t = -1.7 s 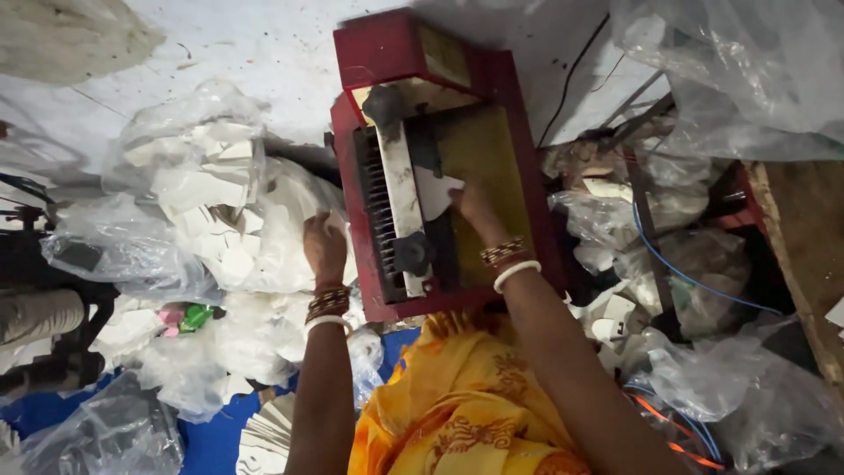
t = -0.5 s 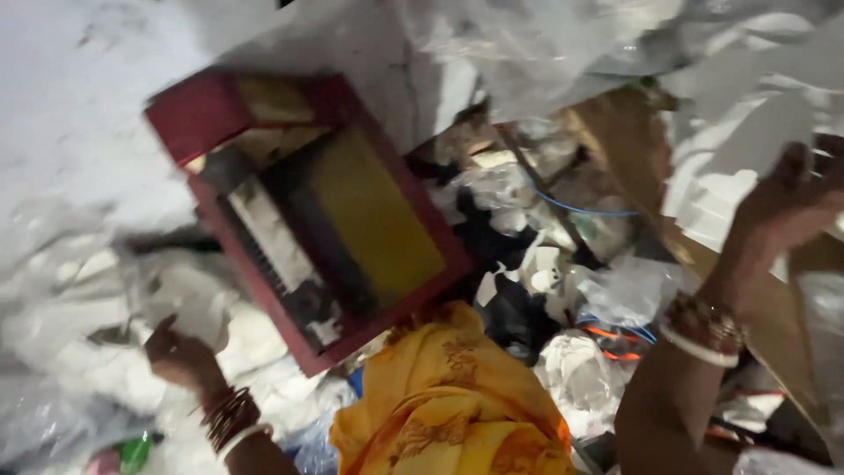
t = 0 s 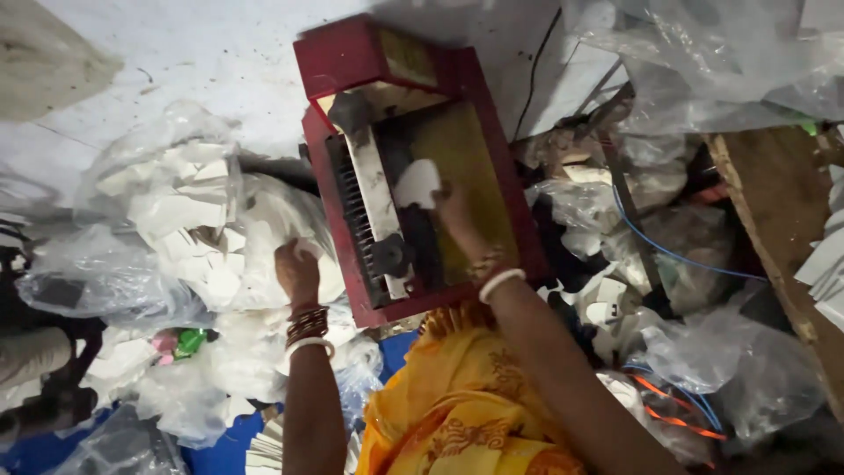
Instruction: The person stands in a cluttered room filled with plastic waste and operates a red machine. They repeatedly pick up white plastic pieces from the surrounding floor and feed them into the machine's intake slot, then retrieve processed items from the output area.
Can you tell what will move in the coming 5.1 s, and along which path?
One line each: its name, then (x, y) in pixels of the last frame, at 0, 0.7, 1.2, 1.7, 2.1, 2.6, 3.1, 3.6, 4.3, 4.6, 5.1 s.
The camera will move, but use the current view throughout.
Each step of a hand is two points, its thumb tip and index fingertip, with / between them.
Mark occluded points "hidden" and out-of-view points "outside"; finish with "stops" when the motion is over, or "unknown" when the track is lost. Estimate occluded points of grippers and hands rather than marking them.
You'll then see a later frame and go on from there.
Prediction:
stack of white cut pieces: (309, 251) (315, 218) (277, 253) (295, 247) (311, 215) (304, 212) (268, 271) (305, 225) (309, 208) (297, 206) (277, 253)
white curved cut piece: (418, 183) (331, 210) hidden hidden hidden hidden hidden hidden hidden hidden hidden
white curved cut piece: hidden hidden outside (411, 183) (342, 203) hidden hidden hidden hidden hidden hidden
white curved cut piece: hidden hidden hidden hidden hidden outside (602, 217) (433, 183) (335, 219) hidden hidden
white curved cut piece: hidden hidden hidden hidden hidden hidden hidden hidden outside outside (637, 157)
left hand: (301, 250)/(295, 239) (312, 219)/(300, 219) (264, 263)/(242, 252) (292, 258)/(291, 247) (333, 213)/(318, 214) (291, 217)/(281, 208) (250, 279)/(238, 259) (303, 236)/(305, 225) (320, 207)/(300, 206) (287, 215)/(255, 205) (270, 265)/(273, 253)
right hand: (439, 189)/(444, 179) outside outside (436, 194)/(436, 180) (552, 199)/(559, 180) outside unknown

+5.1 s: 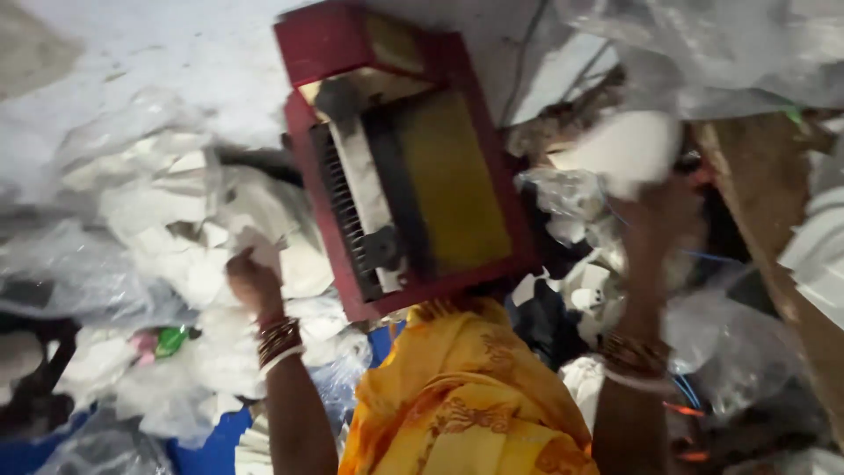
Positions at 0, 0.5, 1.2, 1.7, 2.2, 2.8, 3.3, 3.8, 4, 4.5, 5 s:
stack of white cut pieces: (257, 251) (283, 201) (290, 194) (254, 239) (289, 201) (315, 177) (206, 211) (226, 278) (239, 248) (254, 202) (225, 215)
white curved cut piece: (622, 149) (371, 169) hidden hidden hidden hidden hidden hidden hidden hidden hidden
white curved cut piece: hidden hidden outside (516, 143) (364, 167) (364, 167) (364, 167) (307, 165) (250, 155) (259, 224) hidden
left hand: (250, 264)/(253, 251) (302, 209)/(292, 200) (276, 201)/(246, 184) (244, 250)/(248, 240) (307, 210)/(294, 199) (331, 191)/(323, 178) (206, 235)/(187, 226) (223, 291)/(209, 282) (234, 258)/(219, 247) (238, 224)/(222, 214) (213, 229)/(206, 214)
right hand: (600, 201)/(629, 182) (414, 180)/(426, 161) outside (545, 174)/(560, 155) (433, 171)/(442, 153) (829, 319)/(828, 301) (310, 282)/(307, 270) (296, 194)/(296, 170) (271, 183)/(261, 162) (295, 285)/(265, 262) (808, 257)/outside

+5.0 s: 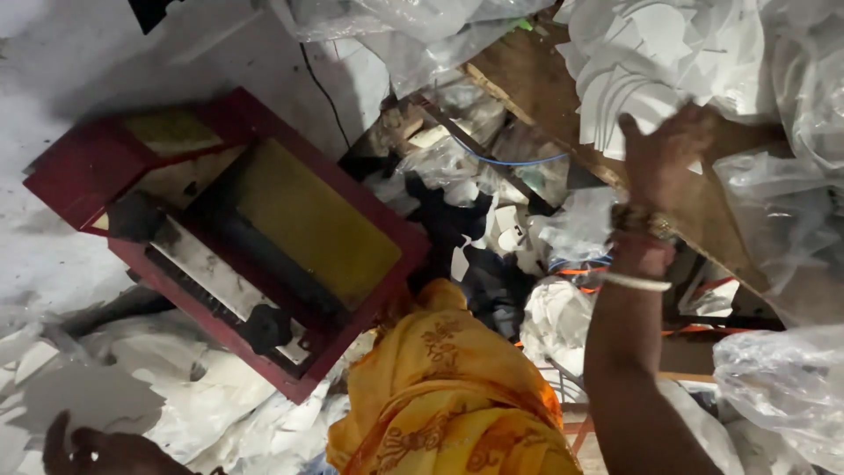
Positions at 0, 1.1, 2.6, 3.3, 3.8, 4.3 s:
stack of white cut pieces: (90, 402) (193, 344) (172, 389) (190, 321) (161, 314) (141, 370)
white curved cut piece: (653, 112) (258, 228) hidden hidden hidden hidden
white curved cut piece: hidden hidden (427, 116) (218, 276) (187, 296) hidden
white curved cut piece: hidden hidden hidden hidden (609, 106) (590, 63)
left hand: (85, 425)/(64, 416) (192, 344)/(185, 340) (175, 407)/(162, 392) (204, 307)/(202, 317) (163, 319)/(151, 325) (130, 388)/(103, 380)
right hand: (619, 121)/(696, 103) (275, 225)/(277, 212) (468, 140)/(478, 113) (334, 196)/(332, 178) (615, 122)/(657, 103) (600, 94)/(608, 94)

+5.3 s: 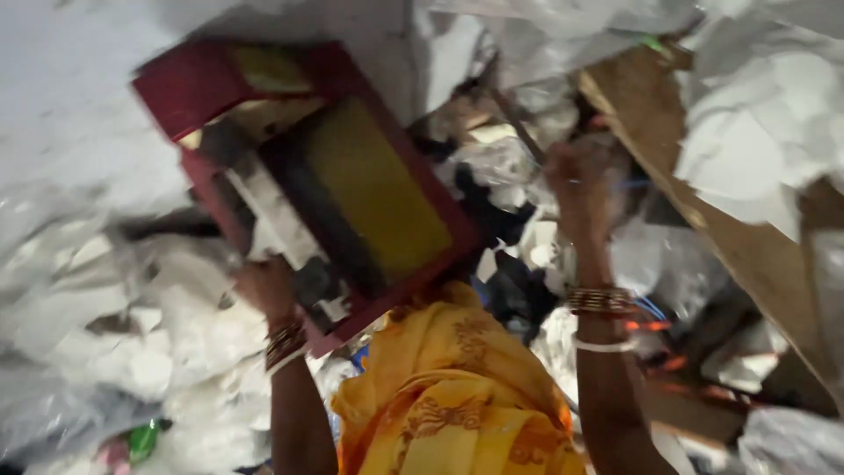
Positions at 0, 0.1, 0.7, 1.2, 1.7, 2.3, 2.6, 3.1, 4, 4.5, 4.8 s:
stack of white cut pieces: (251, 268) (238, 266) (193, 298) (220, 318) (246, 252) (247, 242) (224, 288) (233, 308) (254, 227) (226, 258) (232, 294)
white curved cut piece: hidden hidden (751, 125) (362, 195) (278, 227) hidden hidden hidden hidden hidden hidden
white curved cut piece: hidden hidden hidden hidden hidden (733, 134) (732, 112) (413, 145) (278, 223) hidden hidden
white curved cut piece: hidden hidden hidden hidden hidden hidden hidden hidden hidden (751, 111) (733, 64)
left hand: (271, 253)/(260, 265) (258, 256)/(243, 265) (185, 313)/(147, 317) (213, 329)/(217, 316) (269, 250)/(258, 243) (235, 254)/(213, 254) (209, 308)/(181, 295) (226, 318)/(226, 303) (259, 231)/(243, 236) (222, 279)/(176, 267) (218, 309)/(217, 290)
right hand: (556, 162)/(561, 155) (655, 152)/(664, 144) (747, 146)/(774, 141) (372, 171)/(370, 158) (443, 173)/(437, 157) (729, 156)/(767, 140) (745, 136)/(807, 130) (442, 155)/(445, 144) (738, 135)/(754, 128) (763, 137)/(813, 132) (739, 104)/(739, 96)

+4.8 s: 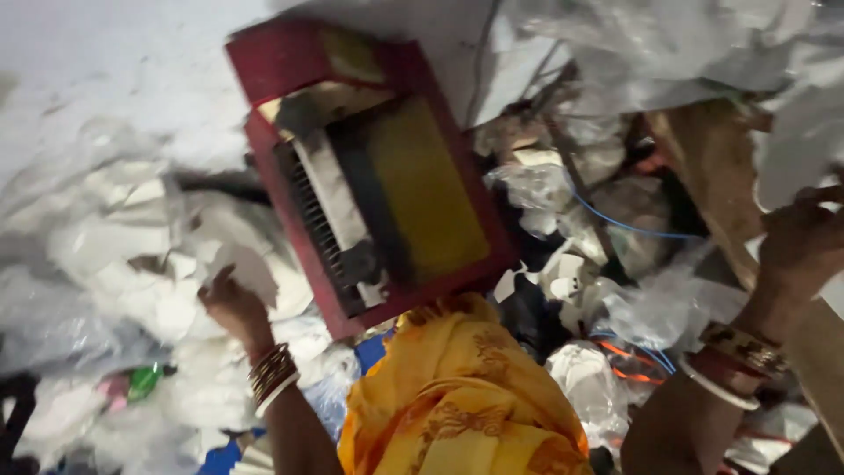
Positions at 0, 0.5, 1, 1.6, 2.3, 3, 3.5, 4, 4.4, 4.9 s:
stack of white cut pieces: (243, 276) (245, 271) (280, 226) (280, 229) (281, 231) (239, 220) (236, 243) (256, 240) (250, 247) (251, 251)
white curved cut piece: (798, 165) (422, 185) (350, 203) (327, 219) (324, 211) hidden hidden hidden hidden hidden
left hand: (227, 287)/(230, 269) (236, 276)/(239, 263) (302, 225)/(292, 225) (319, 250)/(295, 231) (309, 230)/(296, 237) (220, 229)/(167, 216) (223, 255)/(188, 240) (244, 247)/(241, 241) (241, 255)/(236, 246) (240, 268)/(235, 256)
right hand: (795, 206)/(796, 197) (441, 179)/(438, 176) (419, 184)/(423, 158) (754, 235)/(770, 227) (522, 196)/(526, 187) (756, 225)/(773, 217) (737, 268)/(800, 277) (714, 216)/(728, 199) (757, 203)/(769, 188) (748, 192)/outside

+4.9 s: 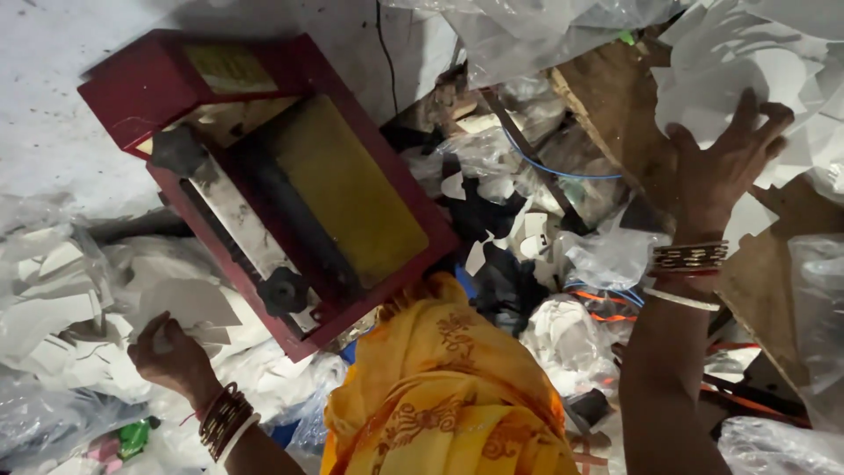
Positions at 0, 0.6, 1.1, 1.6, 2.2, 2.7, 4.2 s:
stack of white cut pieces: (182, 307) (188, 306) (193, 309) (207, 267) (209, 265) (183, 253) (200, 247)
white curved cut piece: (712, 106) (514, 119) (306, 189) (296, 201) (220, 242) hidden hidden
white curved cut piece: (748, 218) (748, 218) hidden hidden hidden (762, 209) (222, 241)
left hand: (173, 328)/(164, 318) (180, 321)/(172, 312) (187, 318)/(188, 305) (234, 263)/(225, 260) (238, 249)/(219, 257) (175, 255)/(116, 270) (229, 237)/(199, 239)
right hand: (672, 136)/(760, 93) (498, 142)/(501, 129) (315, 202)/(315, 196) (357, 209)/(348, 187) (406, 225)/(382, 204) (691, 205)/(701, 204) (412, 198)/(395, 183)

